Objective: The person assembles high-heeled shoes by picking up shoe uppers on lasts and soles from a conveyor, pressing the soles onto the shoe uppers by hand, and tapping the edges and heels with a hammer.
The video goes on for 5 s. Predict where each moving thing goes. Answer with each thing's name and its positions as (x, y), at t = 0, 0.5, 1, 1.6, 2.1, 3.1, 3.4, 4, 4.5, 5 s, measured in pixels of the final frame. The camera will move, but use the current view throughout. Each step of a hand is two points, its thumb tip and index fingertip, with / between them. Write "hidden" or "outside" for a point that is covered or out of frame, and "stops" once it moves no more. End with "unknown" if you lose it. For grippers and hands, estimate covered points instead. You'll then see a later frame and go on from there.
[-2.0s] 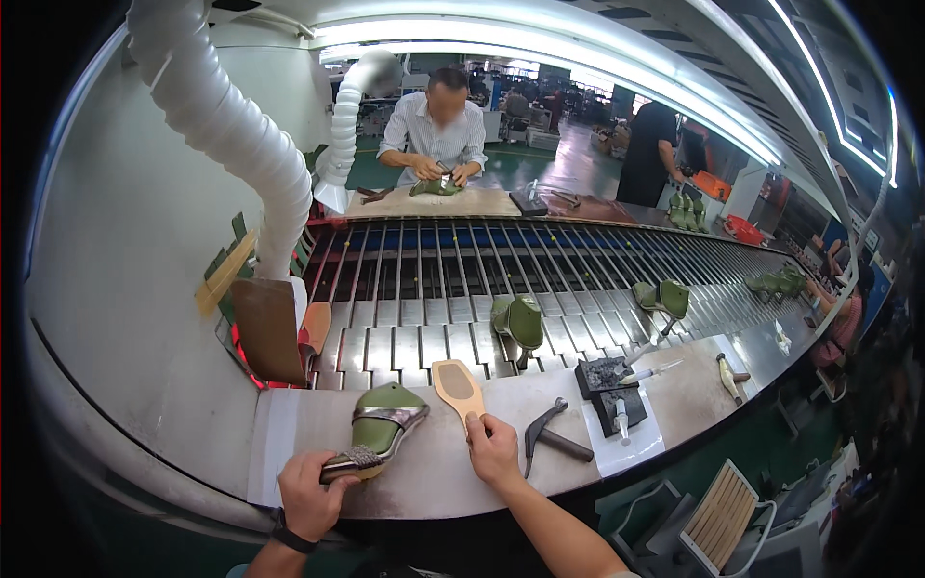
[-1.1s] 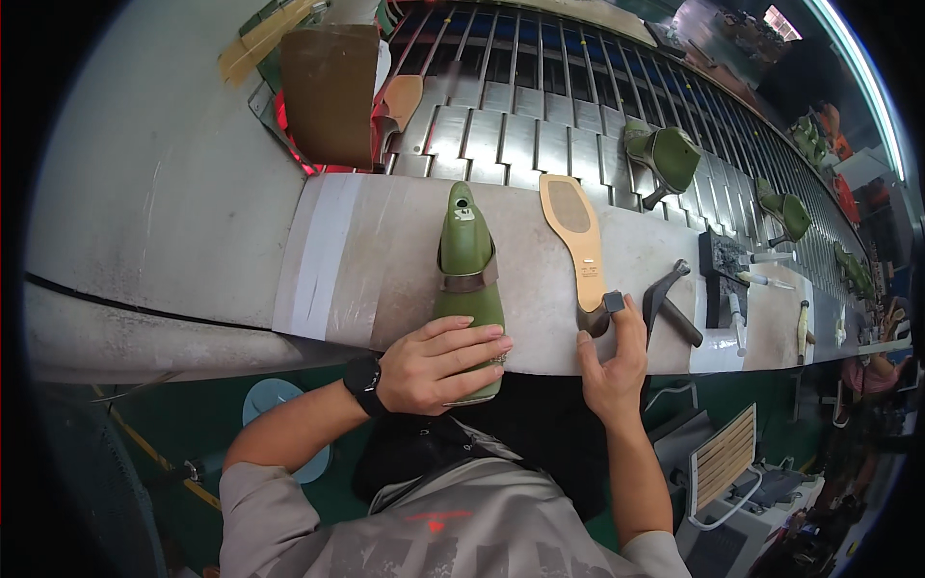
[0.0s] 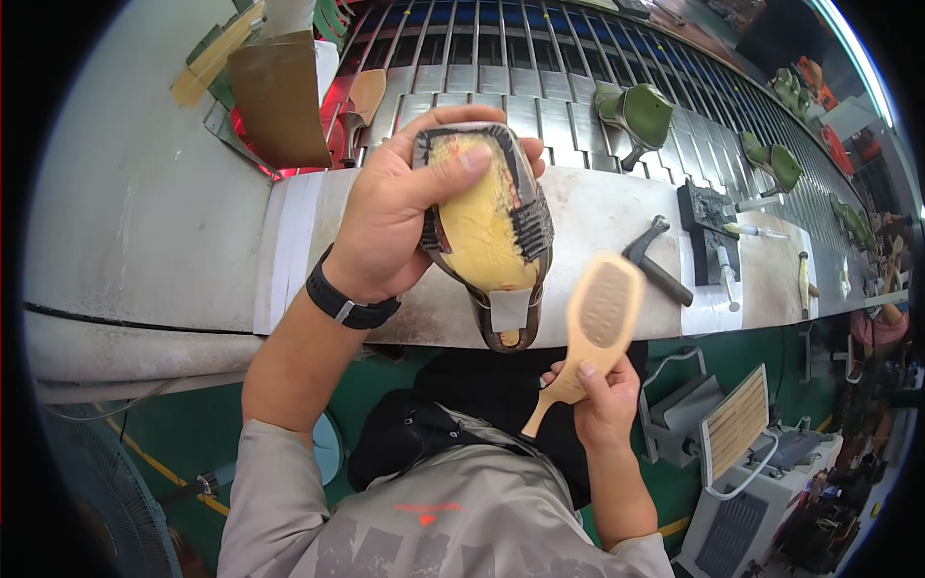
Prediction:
green last with metallic shoe upper: (487, 224) (495, 228) (493, 227) (483, 228) (489, 242) (454, 268) (487, 254) (421, 278) (474, 274) (489, 277)
tan sole with high heel: (593, 332) (623, 331) (635, 341) (638, 357) (553, 347) (514, 329) (505, 342) (473, 370) (546, 292) (561, 280)
left hand: (478, 144)/(505, 119) (471, 137)/(517, 119) (447, 114)/(517, 108) (438, 118)/(507, 113) (466, 164)/(534, 171) (503, 365)/(542, 243) (450, 253)/(533, 241) (490, 302)/(477, 285) (503, 176)/(557, 176) (526, 221)/(564, 171)
right hand: (582, 362)/(577, 347) (604, 373)/(593, 351) (621, 387)/(605, 352) (627, 401)/(603, 374) (549, 396)/(524, 396) (522, 390)/(497, 385) (512, 388)/(492, 395) (457, 410)/(461, 411) (581, 323)/(533, 321) (591, 313)/(546, 301)

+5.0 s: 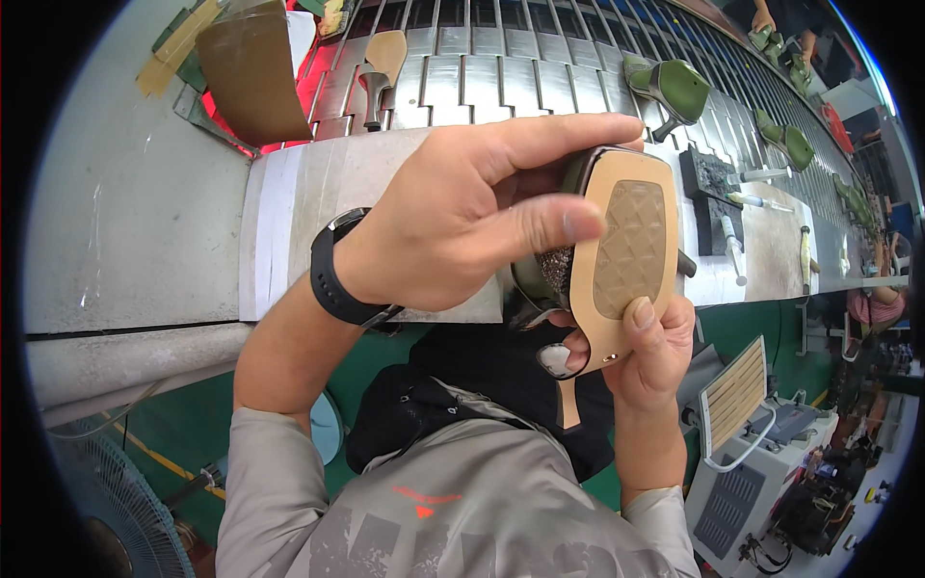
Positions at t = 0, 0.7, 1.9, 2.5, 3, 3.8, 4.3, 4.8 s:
green last with metallic shoe upper: (549, 267) (493, 287) (528, 256) (496, 261) (483, 251) (466, 246) (468, 262) (487, 268)
tan sole with high heel: (619, 267) (449, 345) (578, 229) (538, 280) (522, 271) (489, 252) (503, 259) (525, 266)
left hand: (607, 208)/(626, 147) (452, 232)/(453, 233) (422, 159)/(476, 178) (533, 146)/(541, 182) (505, 151)/(534, 189) (447, 139)/(524, 203) (507, 129)/(529, 160) (524, 123)/(538, 166)
right hand: (643, 300)/(587, 283) (467, 383)/(486, 390) (662, 295)/(643, 263) (566, 266)/(588, 211) (559, 297)/(570, 260) (514, 279)/(518, 235) (525, 210)/(516, 177) (501, 215)/(536, 240)

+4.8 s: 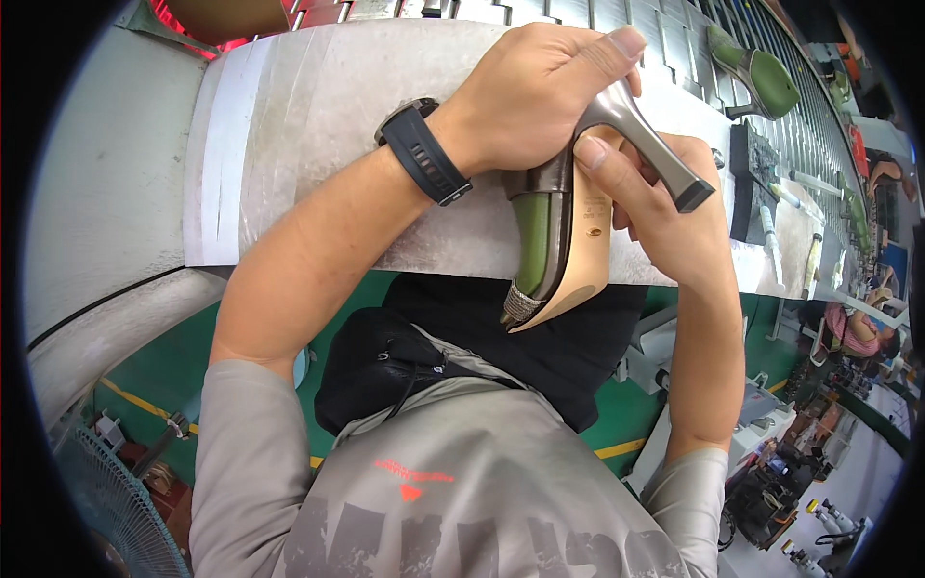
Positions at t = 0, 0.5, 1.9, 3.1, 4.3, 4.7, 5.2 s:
green last with metallic shoe upper: (539, 217) (545, 216) (591, 171) (610, 174) (646, 188) (648, 193) (638, 203)
tan sole with high heel: (590, 224) (596, 215) (572, 229) (609, 227) (643, 232) (647, 236) (616, 241)
black cobbler's hammer: (746, 206) (746, 206) (746, 206) (720, 206) (797, 240) (792, 197) (758, 268)
left hand: (645, 47)/(624, 102) (644, 40)/(631, 91) (531, 261)/(557, 182) (568, 249)/(594, 139) (629, 214)/(683, 151) (630, 217)/(678, 150) (637, 190)/(671, 144)
right hand: (574, 152)/(599, 190) (582, 184)/(625, 207) (561, 233)/(591, 157) (673, 211)/(702, 177) (713, 257)/(719, 216) (737, 196)/(721, 176) (685, 277)/(705, 236)

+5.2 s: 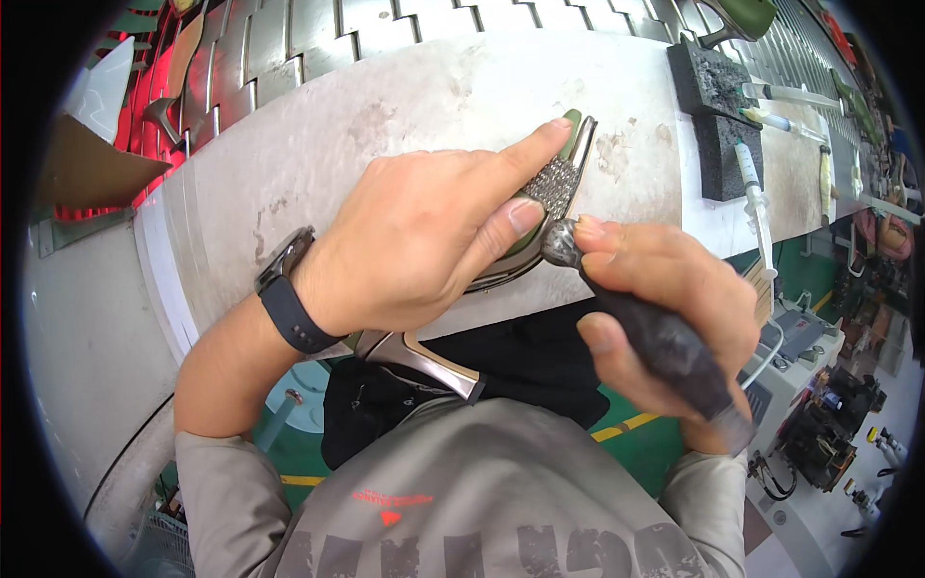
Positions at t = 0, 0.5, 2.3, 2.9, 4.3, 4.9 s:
green last with metallic shoe upper: (520, 224) (522, 226) (489, 216) (486, 386) (391, 256) (404, 246)
tan sole with high heel: (499, 283) (516, 273) (458, 282) (563, 381) (467, 237) (469, 232)
black cobbler's hammer: (650, 332) (500, 406) (501, 402) (701, 477) (523, 507) (531, 477)
left hand: (513, 209)/(551, 125) (525, 209)/(565, 127) (517, 193)/(500, 169) (583, 408)/(740, 265) (492, 347)/(453, 319) (495, 352)/(459, 323)
right hand: (590, 313)/(603, 256) (471, 352)/(500, 321) (488, 325)/(499, 298) (684, 448)/(706, 357) (486, 477)/(499, 462) (493, 447)/(512, 420)

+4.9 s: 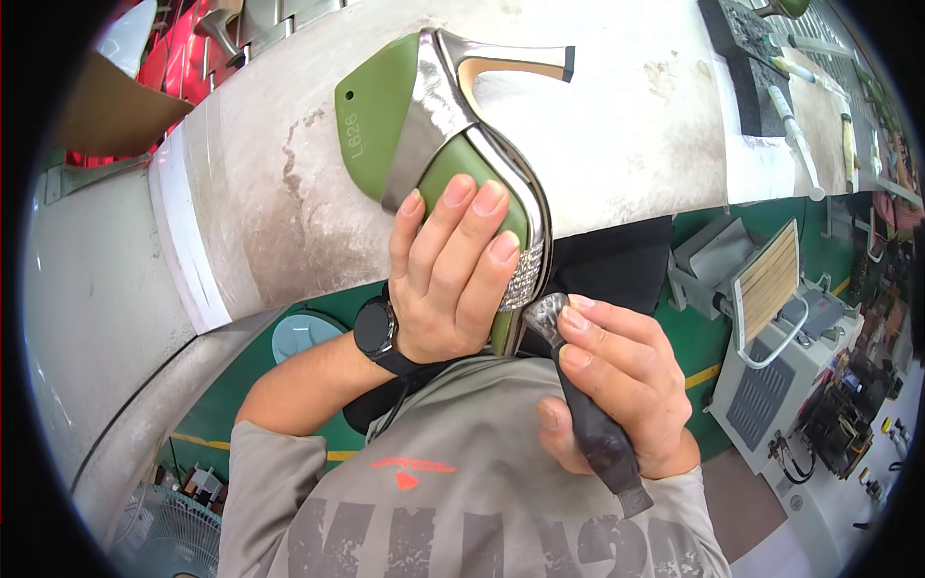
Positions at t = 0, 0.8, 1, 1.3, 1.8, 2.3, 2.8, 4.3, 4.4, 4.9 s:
green last with metallic shoe upper: (441, 159) (433, 166) (434, 165) (436, 168) (433, 169) (431, 176) (439, 180) (456, 176) (457, 173) (463, 184)
tan sole with high heel: (513, 144) (496, 153) (498, 155) (504, 154) (508, 152) (505, 157) (505, 169) (538, 193) (539, 191) (546, 200)
black cobbler's hammer: (593, 419) (645, 368) (655, 347) (700, 294) (633, 424) (627, 376) (682, 244) (643, 111) (633, 87) (630, 99)
left hand: (538, 286)/(507, 233) (500, 277)/(503, 251) (502, 278)/(506, 258) (508, 281)/(514, 263) (505, 271)/(508, 244) (501, 282)/(509, 258) (507, 292)/(516, 280) (489, 234)/(464, 49) (490, 232)/(469, 49) (486, 237)/(473, 56)
right hand: (541, 389)/(568, 350) (586, 342)/(600, 284) (595, 326)/(608, 264) (625, 296)/(616, 220) (559, 402)/(563, 358) (606, 386)/(629, 313) (647, 216)/(620, 183) outside/(571, 12) outside outside/(548, 20)

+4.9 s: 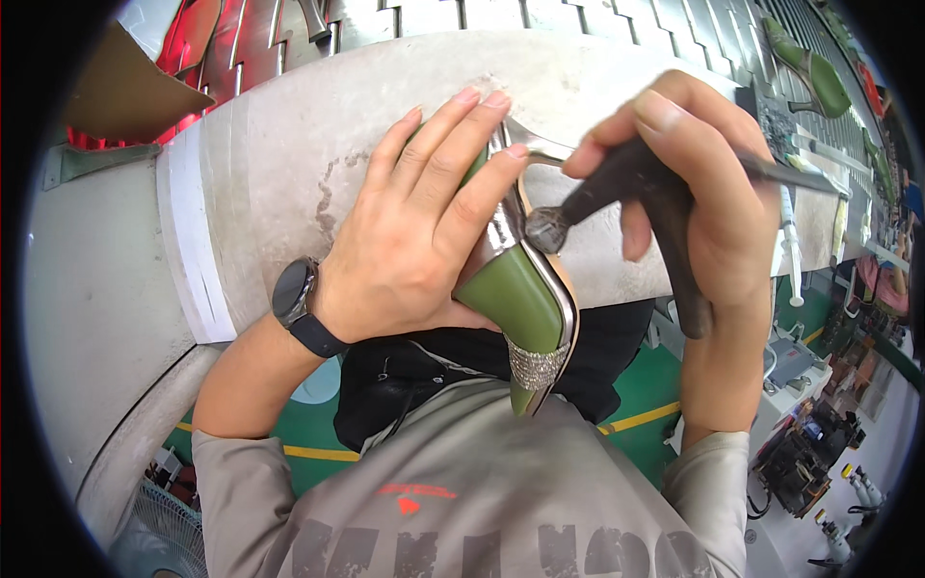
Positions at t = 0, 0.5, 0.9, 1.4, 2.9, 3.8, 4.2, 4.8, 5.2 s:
green last with metallic shoe upper: (499, 267) (519, 285) (516, 279) (530, 278) outside stops
tan sole with high heel: (559, 275) (570, 289) (564, 282) (579, 287) (656, 21) (644, 12) stops
black cobbler's hammer: (650, 188) (743, 348) (702, 267) (745, 413) (697, 189) stops
tan sole with high heel: (314, 19) (314, 19) (314, 19) (314, 19) outside outside outside (567, 90) (549, 91)
green last with metallic shoe upper: hidden hidden hidden hidden hidden hidden outside (366, 96) (366, 96)
left hand: (502, 302)/(532, 150) (498, 300)/(569, 249) (498, 287)/(562, 244) (508, 290)/(567, 245) outside/(350, 9) outside outside (377, 295)/(336, 280) (474, 325)/(449, 270)
right hand: (663, 99)/(613, 137) (807, 367)/(764, 338) (793, 291)/(730, 251) (786, 439)/(749, 398) outside (567, 83)/(570, 53) (575, 47)/(578, 40) (598, 148)/(599, 117) (589, 76)/(560, 142)

